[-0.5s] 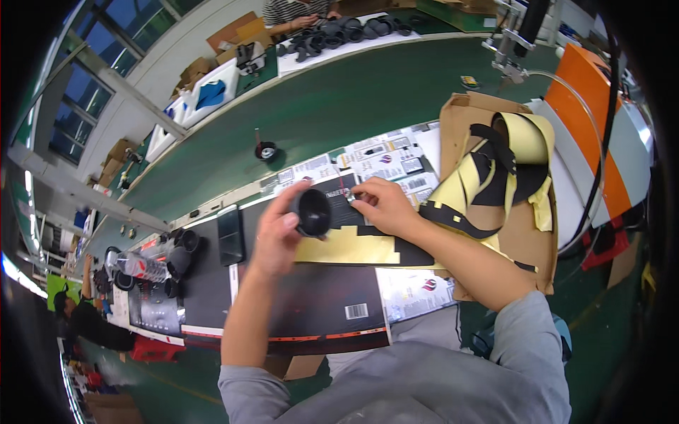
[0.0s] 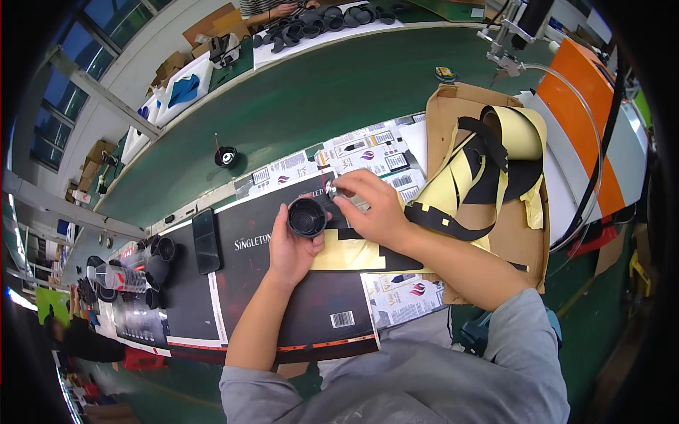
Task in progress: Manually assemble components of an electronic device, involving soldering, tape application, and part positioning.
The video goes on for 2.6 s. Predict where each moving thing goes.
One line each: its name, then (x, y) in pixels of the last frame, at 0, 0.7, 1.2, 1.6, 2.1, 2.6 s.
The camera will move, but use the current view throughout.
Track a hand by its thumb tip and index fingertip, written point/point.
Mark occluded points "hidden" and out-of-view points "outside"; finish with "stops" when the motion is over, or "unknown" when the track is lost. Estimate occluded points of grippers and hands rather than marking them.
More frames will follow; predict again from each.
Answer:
small silver motor with red wire: (332, 190) (316, 221) (313, 223) (312, 220) stops
left hand: (284, 207)/(311, 196) (276, 204)/(315, 198) (284, 203)/(321, 202) stops
right hand: (339, 201)/(337, 184) (330, 233)/(326, 220) (325, 234)/(321, 221) (324, 232)/(320, 222) stops

